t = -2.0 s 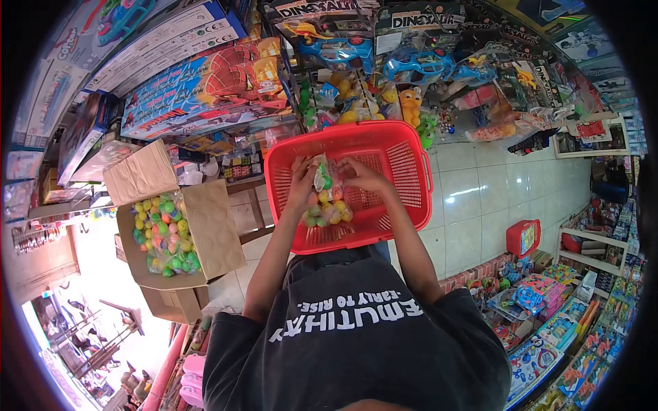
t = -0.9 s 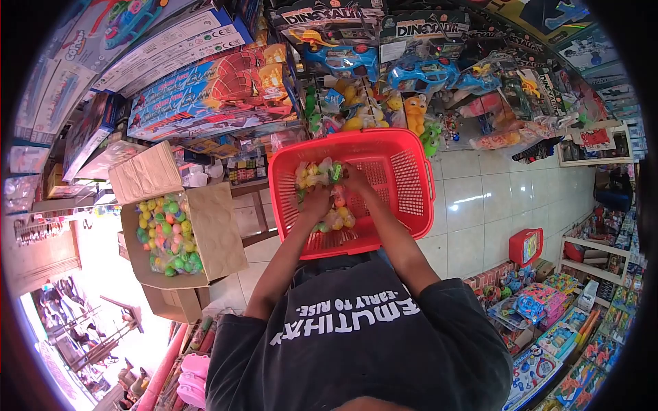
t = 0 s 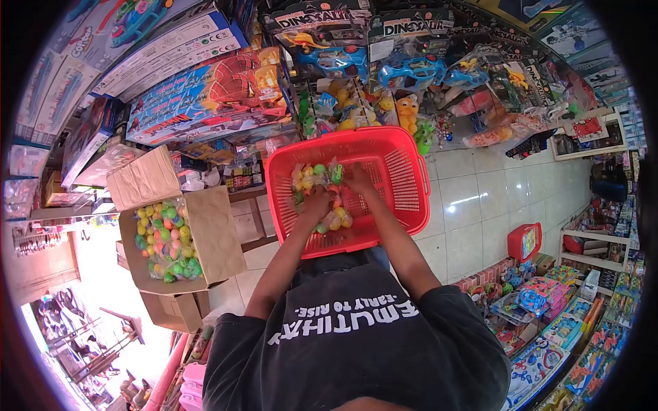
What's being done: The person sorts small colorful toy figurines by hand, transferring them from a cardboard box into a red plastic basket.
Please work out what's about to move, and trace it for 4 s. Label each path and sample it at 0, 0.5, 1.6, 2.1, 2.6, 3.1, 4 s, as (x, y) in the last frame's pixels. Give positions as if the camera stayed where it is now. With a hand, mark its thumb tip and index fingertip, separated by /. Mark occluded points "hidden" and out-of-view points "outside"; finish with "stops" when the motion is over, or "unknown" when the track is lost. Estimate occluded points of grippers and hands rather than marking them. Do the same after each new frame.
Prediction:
left hand: (331, 205)/(334, 196) (331, 202)/(333, 194) (330, 203)/(333, 190) (328, 199)/(330, 189) (325, 268)/(334, 267) (321, 288)/(320, 284) (250, 323)/(252, 320)
right hand: (340, 181)/(349, 171) (333, 176)/(342, 165) (331, 184)/(331, 160) (340, 189)/(343, 169) (381, 258)/(375, 257) (363, 267)/(364, 266) (270, 304)/(272, 300)

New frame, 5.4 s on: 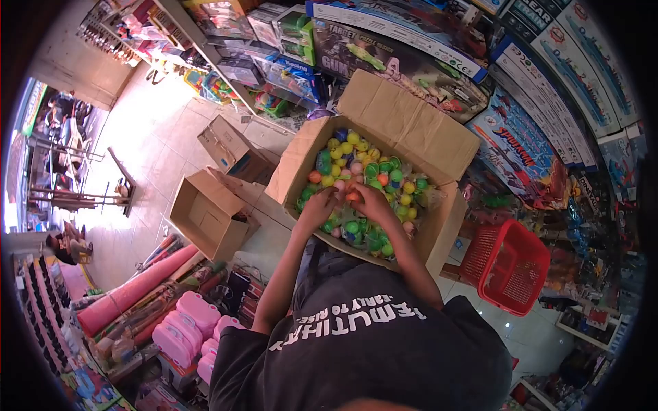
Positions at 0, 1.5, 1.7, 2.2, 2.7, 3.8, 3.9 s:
orange and blue toy in clear bag: hidden (330, 201) (332, 202) (334, 206) (345, 218) (473, 309) (480, 310)
pink toy in clear bag: hidden (362, 211) (361, 212) (360, 215) (378, 231) (471, 331) (476, 331)
left hand: (336, 199)/(336, 189) (329, 190)/(334, 184) (331, 192)/(335, 187) (334, 195)/(337, 189) (347, 212)/(352, 202) (475, 320)/(478, 303) (480, 321)/(484, 305)
right hand: (352, 204)/(352, 187) (367, 213)/(376, 190) (367, 214)/(385, 189) (368, 219)/(384, 205) (379, 231)/(388, 221) (473, 332)/(477, 325) (476, 333)/(479, 328)

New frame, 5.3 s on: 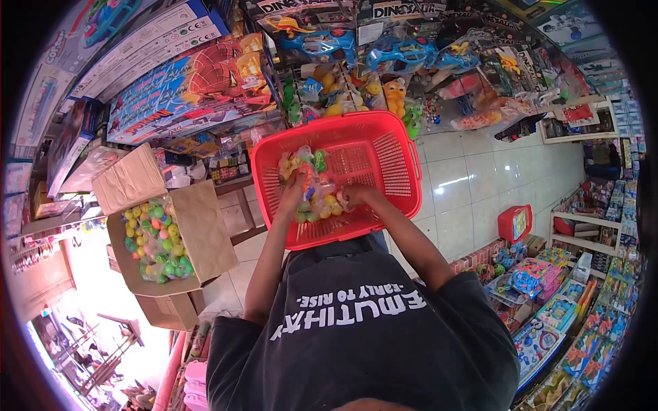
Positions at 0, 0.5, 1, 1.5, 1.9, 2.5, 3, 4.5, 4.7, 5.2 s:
orange and blue toy in clear bag: (307, 178) (318, 177) (339, 167) (334, 179) stops
left hand: (303, 171)/(299, 169) (317, 171)/(314, 166) (331, 165)/(330, 158) (329, 186)/(329, 173) (329, 195)/(334, 183) (326, 193)/(332, 182) (330, 250)/(340, 243) (225, 324)/(227, 318) (191, 324)/(191, 317) (136, 271)/(133, 263)
right hand: (351, 212)/(350, 205) (352, 201)/(344, 197) (342, 173)/(341, 169) (333, 190)/(335, 185) (333, 188)/(338, 178) (344, 176)/(343, 179) (370, 238)/(359, 240) (218, 317)/(220, 315) (183, 318)/(184, 316) (158, 240)/(149, 227)

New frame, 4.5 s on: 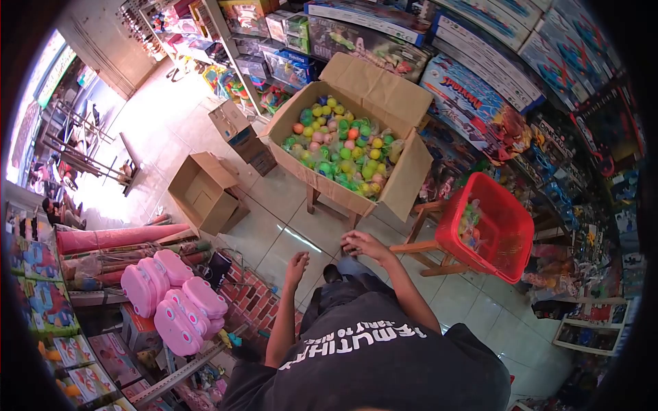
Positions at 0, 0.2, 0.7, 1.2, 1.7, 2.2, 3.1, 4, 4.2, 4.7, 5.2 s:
bunch of bagged orange toys: (353, 134) (353, 134) (353, 134) (352, 131) (350, 131) (323, 126) (301, 119) (382, 188) (393, 198) (389, 188) (435, 230)
green toy in loose clear bag: hidden hidden hidden hidden hidden (341, 116) (351, 125) (400, 193) (417, 202) (414, 187) (458, 229)
left hand: (306, 256)/(308, 254) (302, 221)/(306, 217) (320, 132)/(323, 126) (327, 130)/(330, 127) (328, 128)/(330, 121) (324, 130)/(322, 118) (305, 117)/(306, 117) (386, 186)/(393, 185) (401, 199)/(405, 197) (398, 185)/(403, 180) (447, 229)/(451, 227)
right hand: (349, 240)/(343, 241) (343, 203)/(336, 204) (346, 142)/(352, 128) (350, 137)/(354, 125) (354, 128)/(357, 126) (334, 126)/(334, 125) (349, 134)/(356, 123) (394, 207)/(404, 200) (404, 218)/(414, 208) (400, 204)/(409, 192) (436, 244)/(447, 235)

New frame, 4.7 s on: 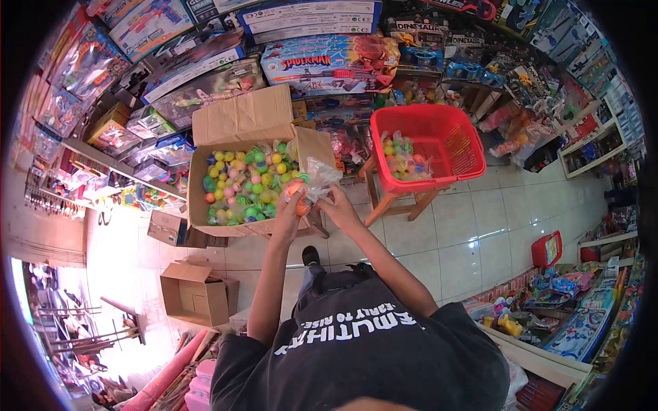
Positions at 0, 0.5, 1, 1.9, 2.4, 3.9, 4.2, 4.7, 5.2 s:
bunch of bagged orange toys: (297, 196) (365, 197) (422, 177) (426, 141) (414, 143) stops
green toy in loose clear bag: (314, 180) (381, 181) (435, 161) (408, 125) (406, 125) (440, 170) (435, 175) stops
left hand: (299, 190)/(301, 181) (369, 190)/(374, 184) (423, 168)/(426, 167) (405, 129)/(403, 125) (403, 129)/(401, 125) (432, 169)/(430, 168) (430, 176)/(425, 173) (429, 190)/(425, 181) (430, 176)/(428, 169)
right hand: (316, 201)/(316, 185) (372, 208)/(378, 191) (431, 183)/(434, 180) (425, 139)/(425, 144) (410, 148)/(411, 140) (438, 174)/(436, 171) (438, 182)/(434, 180) (437, 187)/(433, 188) (440, 178)/(436, 176)

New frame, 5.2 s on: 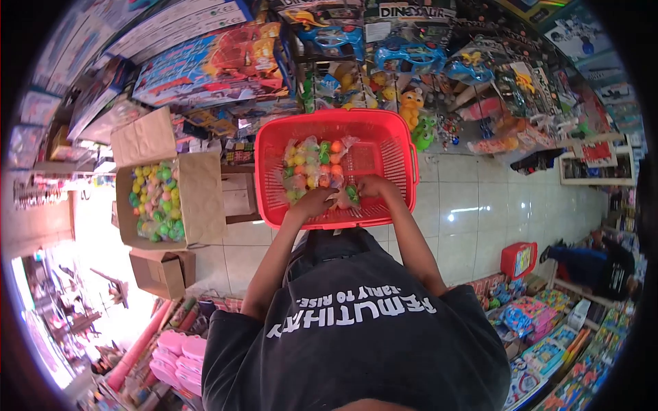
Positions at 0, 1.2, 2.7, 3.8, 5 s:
small pale toy in clear bag: hidden hidden hidden (134, 208) (132, 226)
left hand: (333, 207)/(337, 194) (276, 287)/(279, 286) (133, 229)/(132, 225) (138, 232)/(131, 220) (134, 227)/(132, 219)
right hand: (362, 198)/(360, 193) (315, 236)/(319, 234) (168, 226)/(164, 220) (136, 223)/(137, 219) (166, 237)/(166, 222)

